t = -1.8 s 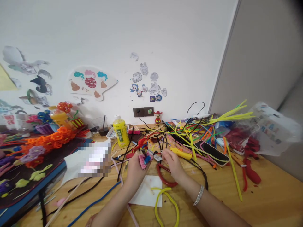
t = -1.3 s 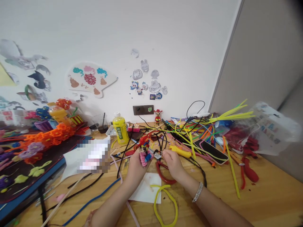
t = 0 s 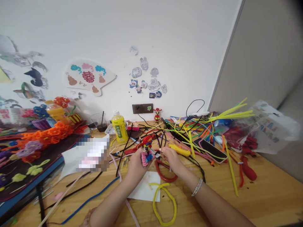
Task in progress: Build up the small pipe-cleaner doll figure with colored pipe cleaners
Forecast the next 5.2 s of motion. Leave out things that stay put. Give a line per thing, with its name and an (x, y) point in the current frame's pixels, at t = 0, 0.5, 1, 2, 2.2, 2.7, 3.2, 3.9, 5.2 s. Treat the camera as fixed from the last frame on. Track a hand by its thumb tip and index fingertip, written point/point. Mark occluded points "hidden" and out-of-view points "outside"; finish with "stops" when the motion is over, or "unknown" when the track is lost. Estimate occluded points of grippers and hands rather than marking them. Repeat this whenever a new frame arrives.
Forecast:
colorful pipe-cleaner doll: (147, 152) (147, 152) (145, 150) (141, 148) (137, 146) (137, 145) (141, 148) (142, 149) (133, 143)
left hand: (152, 157)/(151, 157) (152, 158)/(151, 157) (150, 155)/(149, 155) (149, 155)/(147, 155) (149, 152)/(145, 153) (151, 152)/(147, 154) (150, 154)/(149, 153) (151, 155)/(149, 154) (144, 149)/(141, 148)
right hand: (162, 149)/(164, 156) (161, 149)/(163, 158) (159, 152)/(163, 160) (156, 154)/(158, 157) (153, 163)/(151, 160) (154, 153)/(153, 152) (155, 161)/(156, 160) (156, 154)/(153, 155) (162, 163)/(162, 157)

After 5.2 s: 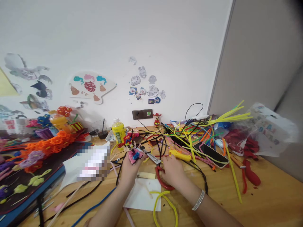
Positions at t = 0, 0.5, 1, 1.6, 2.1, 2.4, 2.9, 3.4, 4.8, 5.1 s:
colorful pipe-cleaner doll: (133, 150) (123, 150) (119, 150) (123, 151) (125, 152) (124, 152) (123, 151) (141, 155) (135, 149) (134, 151)
red and yellow handled scissors: (160, 166) (160, 157) (158, 164) (156, 167) (158, 168) (158, 168) (157, 171) (155, 173) stops
left hand: (144, 155)/(141, 154) (135, 150)/(134, 150) (132, 147)/(129, 148) (136, 150)/(134, 150) (138, 151)/(137, 150) (138, 150)/(136, 151) (137, 149)/(134, 148) (154, 162)/(151, 164) (133, 147)/(136, 146) (133, 147)/(136, 146)
right hand: (163, 170)/(163, 163) (164, 161)/(162, 153) (152, 171)/(156, 158) (148, 174)/(154, 160) (151, 170)/(153, 162) (151, 169)/(153, 163) (161, 171)/(159, 167) (156, 161)/(153, 161) (161, 158)/(158, 160) (160, 160)/(158, 160)

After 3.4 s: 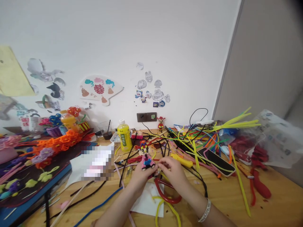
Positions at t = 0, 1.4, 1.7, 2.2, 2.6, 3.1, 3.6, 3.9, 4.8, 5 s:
colorful pipe-cleaner doll: (146, 157) (140, 151) (139, 153) (140, 154) (141, 154) (141, 155) (142, 154) (142, 155) (141, 154) (141, 153)
yellow hot glue gun: (181, 161) (181, 161) (181, 161) (181, 161) (181, 161) (181, 161) (181, 161) (181, 161) (175, 159) (176, 158)
small black pipe-cleaner piece: hidden hidden hidden hidden hidden hidden hidden (157, 179) (148, 207) (148, 207)
left hand: (159, 165)/(155, 167) (138, 149)/(141, 148) (138, 149)/(141, 148) (140, 149)/(143, 149) (143, 150)/(145, 151) (143, 150)/(145, 151) (144, 151)/(146, 151) (144, 151)/(145, 152) (142, 151)/(143, 150) (141, 150)/(142, 150)
right hand: (160, 164)/(157, 164) (165, 162)/(162, 163) (164, 163)/(162, 164) (173, 176)/(171, 180) (165, 174)/(165, 168) (177, 178)/(177, 182) (173, 178)/(169, 182) (157, 188)/(155, 189) (180, 161)/(175, 151) (182, 159)/(179, 153)

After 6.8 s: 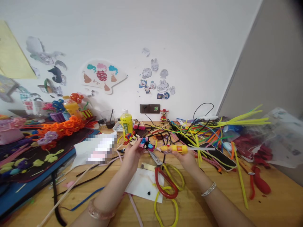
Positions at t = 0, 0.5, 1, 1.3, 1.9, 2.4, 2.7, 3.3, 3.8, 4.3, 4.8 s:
colorful pipe-cleaner doll: (142, 142) (142, 142) (142, 142) (142, 143) (142, 142) (140, 141) (140, 141) (141, 141) (147, 144) stops
yellow hot glue gun: (176, 149) (176, 149) (176, 149) (175, 149) (173, 152) (174, 152) (186, 153) stops
small black pipe-cleaner piece: (149, 193) (149, 193) (149, 193) (149, 193) (149, 193) (149, 193) (151, 182) (156, 162) (163, 151) stops
left hand: (142, 139)/(141, 140) (142, 139)/(140, 140) (142, 139)/(140, 141) (142, 139)/(140, 140) (142, 139)/(140, 138) (141, 138)/(139, 140) (141, 138)/(139, 140) (141, 139)/(140, 139) (147, 142)/(148, 140) stops
right hand: (171, 151)/(170, 150) (171, 151)/(171, 151) (171, 151)/(171, 151) (170, 150)/(171, 151) (169, 154)/(177, 154) (173, 154)/(169, 152) (146, 196)/(147, 191) (156, 163)/(156, 166) (164, 151)/(164, 152) stops

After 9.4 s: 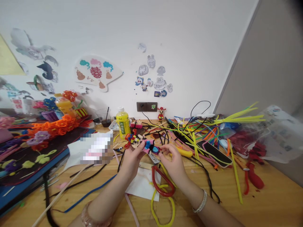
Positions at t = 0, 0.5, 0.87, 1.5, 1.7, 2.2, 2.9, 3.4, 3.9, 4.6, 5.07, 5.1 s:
left hand: (145, 142)/(145, 140) (146, 143)/(146, 140) (146, 142)/(146, 140) (145, 141)/(147, 142) (145, 141)/(149, 141) (143, 140)/(146, 137) (142, 140)/(147, 134) (143, 141)/(149, 136) stops
right hand: (162, 154)/(160, 150) (162, 154)/(161, 150) (162, 154)/(161, 150) (156, 158)/(156, 158) (152, 162)/(153, 157) (157, 158)/(155, 154) (161, 152)/(162, 144) (161, 151)/(162, 145) stops

